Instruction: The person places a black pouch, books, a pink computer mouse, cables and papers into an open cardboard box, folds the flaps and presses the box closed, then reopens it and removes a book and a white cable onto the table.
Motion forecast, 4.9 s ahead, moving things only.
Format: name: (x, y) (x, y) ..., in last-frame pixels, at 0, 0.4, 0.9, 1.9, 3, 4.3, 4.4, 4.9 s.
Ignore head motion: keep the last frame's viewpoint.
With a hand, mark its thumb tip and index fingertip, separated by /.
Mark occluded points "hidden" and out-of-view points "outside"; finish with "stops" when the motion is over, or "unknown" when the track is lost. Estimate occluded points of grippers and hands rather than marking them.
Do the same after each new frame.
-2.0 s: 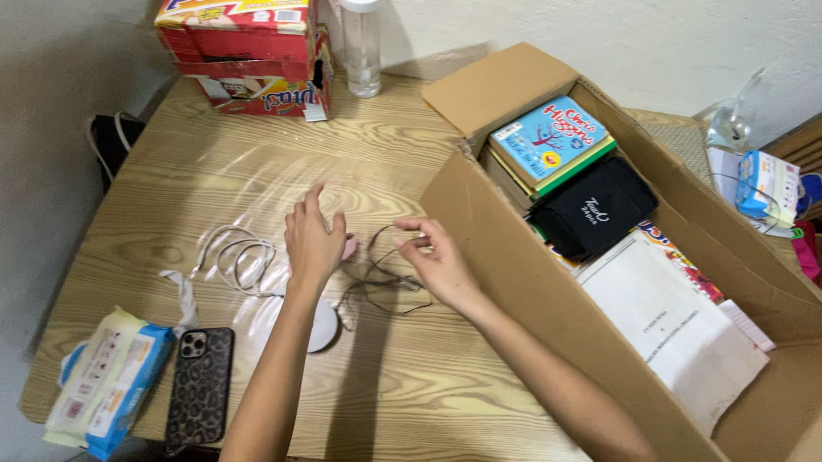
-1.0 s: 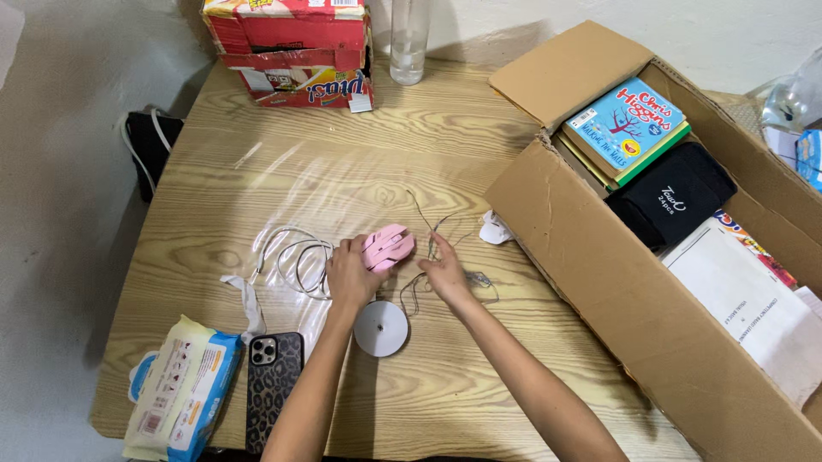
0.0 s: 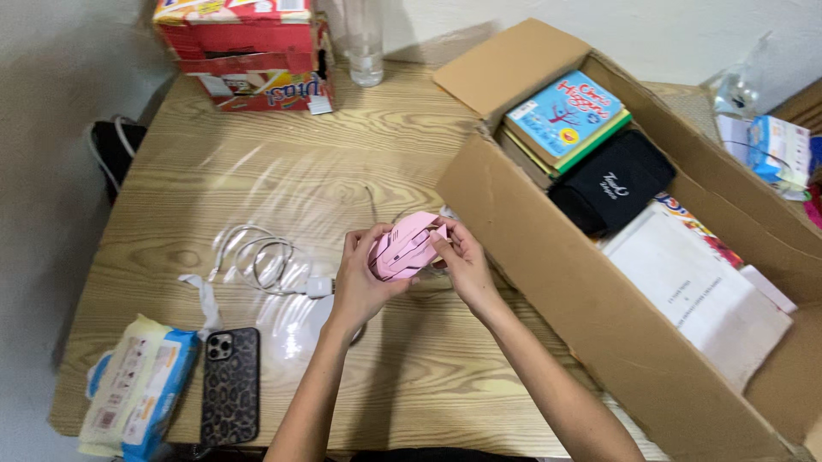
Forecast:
pink computer mouse: (406, 246) (481, 233) (590, 189) (561, 242) (557, 239) (598, 171) stops
left hand: (415, 281)/(389, 226) (487, 268)/(460, 215) (573, 227)/(571, 163) (533, 239)/(557, 220) (534, 251)/(555, 214) (606, 192)/(578, 164) (613, 184)/(584, 156) (524, 182)/(498, 158)
right hand: (435, 236)/(430, 222) (511, 219)/(501, 205) (608, 188)/(607, 152) (567, 266)/(583, 241) (564, 263)/(579, 229) (619, 193)/(617, 142) (619, 188)/(623, 137) (542, 202)/(543, 157)

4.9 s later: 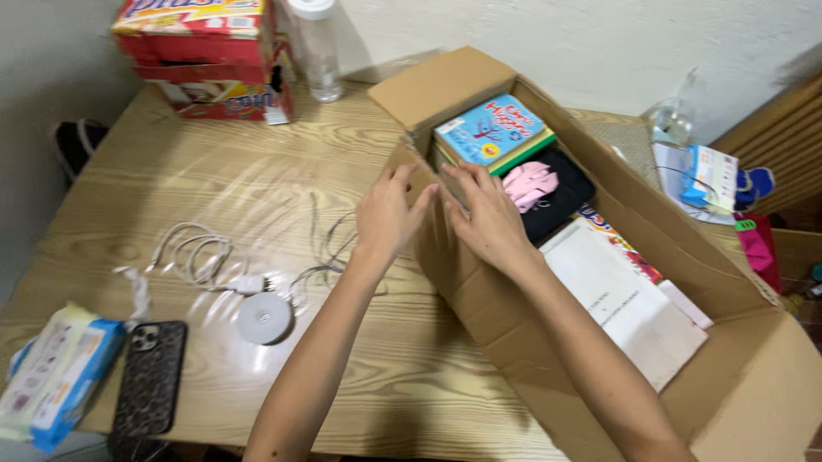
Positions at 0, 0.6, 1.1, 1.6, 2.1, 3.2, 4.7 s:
white charger with coiled cable: (204, 259) (204, 259) (204, 259) (231, 256) (236, 258) (255, 250) (434, 188)
left hand: (434, 189)/(414, 166) (254, 240)/(233, 222) (240, 264)/(177, 224) (247, 276)/(214, 243) (240, 262)/(209, 244) (250, 256)/(239, 238) (420, 197)/(421, 186)
right hand: (450, 208)/(449, 166) (309, 256)/(304, 232) (248, 293)/(249, 270) (254, 296)/(249, 279) (254, 294)/(248, 266) (273, 285)/(266, 253) (450, 169)/(437, 161)

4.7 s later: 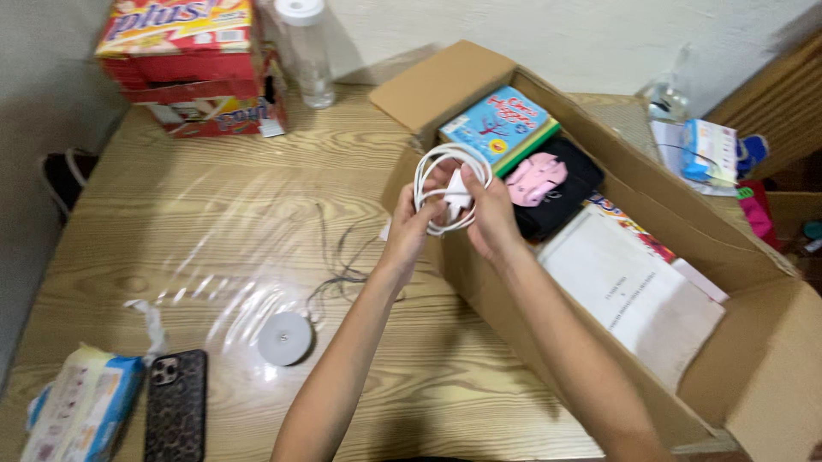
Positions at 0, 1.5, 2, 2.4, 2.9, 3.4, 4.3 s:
white charger with coiled cable: (452, 189) (502, 244) (500, 239) (495, 237) (510, 228) stops
round white spool: (285, 339) (285, 339) (285, 339) (285, 339) (285, 339) (285, 339) (293, 315)
left hand: (438, 199)/(437, 187) (477, 214)/(481, 197) (490, 217)/(487, 196) (494, 208)/(493, 196) (462, 204)/(457, 185) (348, 264)/(332, 240) (320, 334)/(267, 290)
right hand: (466, 168)/(451, 160) (487, 222)/(479, 227) (512, 245)/(501, 210) (514, 259)/(499, 237) (526, 211)/(514, 201) (412, 264)/(404, 256) (324, 319)/(328, 303)

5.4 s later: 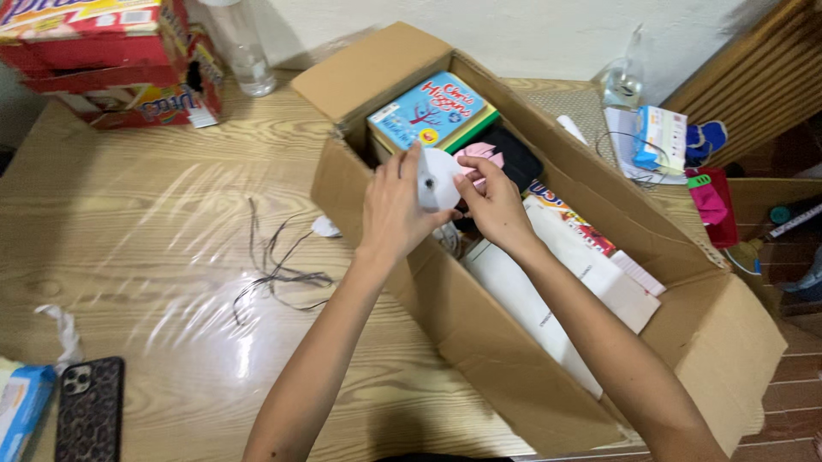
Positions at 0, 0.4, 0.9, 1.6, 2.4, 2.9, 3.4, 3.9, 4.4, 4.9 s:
round white spool: (434, 181) (452, 225) (453, 244) (295, 270) stops
cardboard box with yellow-taped flaps: (527, 240) (527, 240) (527, 240) (527, 241) (444, 248) (355, 227) (320, 216) (309, 229) (297, 245) (236, 274)
left hand: (453, 219)/(410, 142) (453, 259)/(429, 203) (447, 250)/(434, 219) (414, 193)/(396, 207) (342, 240)/(332, 257) (260, 268)/(260, 286) (248, 276)/(253, 297) (246, 282)/(241, 281) (144, 307)/(105, 299) (43, 276)/(99, 259)
right hand: (457, 179)/(461, 163) (460, 231)/(464, 216) (460, 236)/(463, 229) (413, 258)/(423, 233) (364, 299)/(362, 282) (315, 319)/(301, 298) (318, 313)/(301, 300) (281, 307)/(293, 294) (264, 325)/(257, 296) (154, 431)/(139, 383)

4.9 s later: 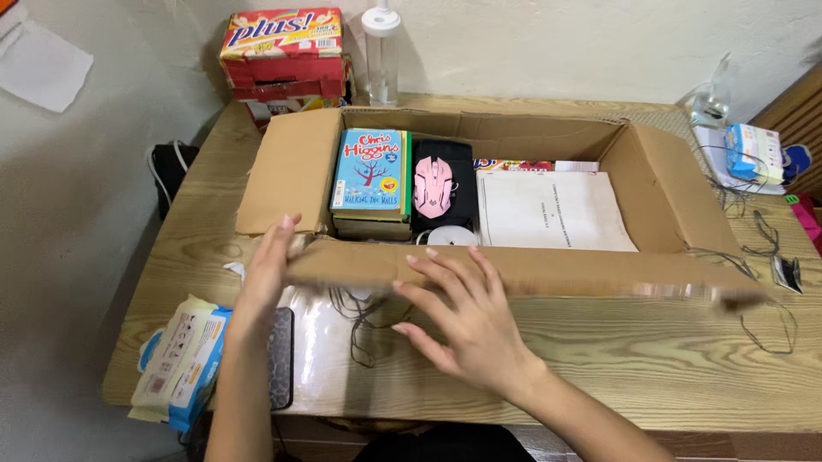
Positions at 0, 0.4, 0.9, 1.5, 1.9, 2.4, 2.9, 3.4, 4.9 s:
cardboard box with yellow-taped flaps: (482, 205) (493, 202) (482, 192) (501, 188) (506, 190) (488, 197) (469, 205) (473, 200) (472, 199)
left hand: (284, 223)/(302, 222) (304, 190)/(315, 188) (280, 224)/(245, 229) (388, 226)/(385, 202) (435, 228)/(425, 201) (535, 232)/(519, 201) (573, 224)/(557, 197) (574, 219)/(559, 194) (369, 123)/(356, 101)
right hand: (403, 327)/(402, 285) (400, 236)/(394, 198) (396, 230)/(401, 206) (408, 237)/(410, 216) (478, 231)/(478, 217) (582, 230)/(590, 212) (670, 206)/(682, 199) (709, 181)/(731, 178) (571, 164)/(600, 122)

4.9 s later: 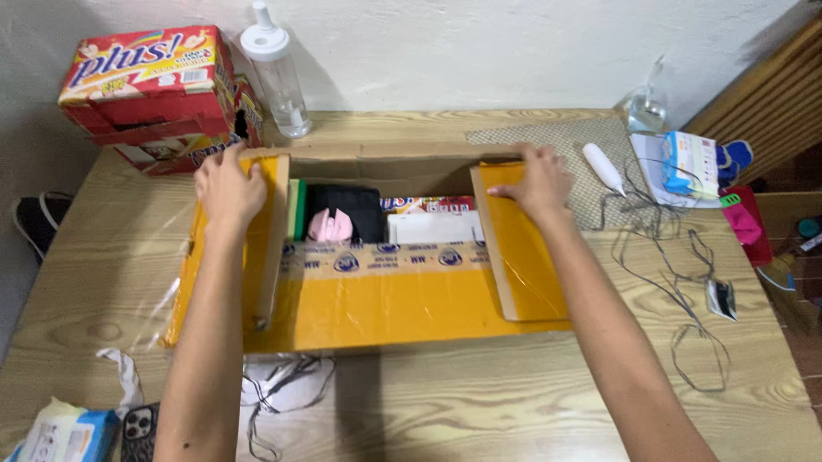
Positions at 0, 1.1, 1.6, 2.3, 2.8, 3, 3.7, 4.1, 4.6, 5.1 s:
left hand: (257, 166)/(239, 141) (179, 163)/(201, 154) (251, 205)/(252, 192) (449, 245)/(438, 202) (447, 204)/(444, 184) (448, 176)/(442, 169) (443, 125)/(439, 129) (435, 239)/(439, 214) (444, 246)/(447, 229) (281, 243)/(251, 215)
right hand: (492, 195)/(520, 147) (590, 145)/(565, 140) (526, 211)/(533, 188) (472, 247)/(507, 204) (482, 241)/(559, 197) (492, 237)/(550, 189) (636, 188)/(638, 175) (525, 213)/(524, 205) (491, 242)/(491, 221) (492, 245)/(506, 215)

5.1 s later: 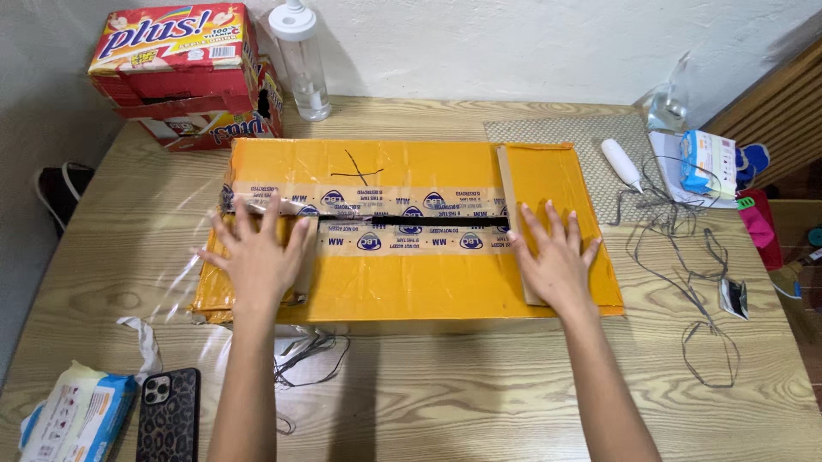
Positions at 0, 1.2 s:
left hand: (305, 222)/(276, 194) (226, 271)/(192, 263)
right hand: (513, 234)/(527, 205) (559, 257)/(601, 259)

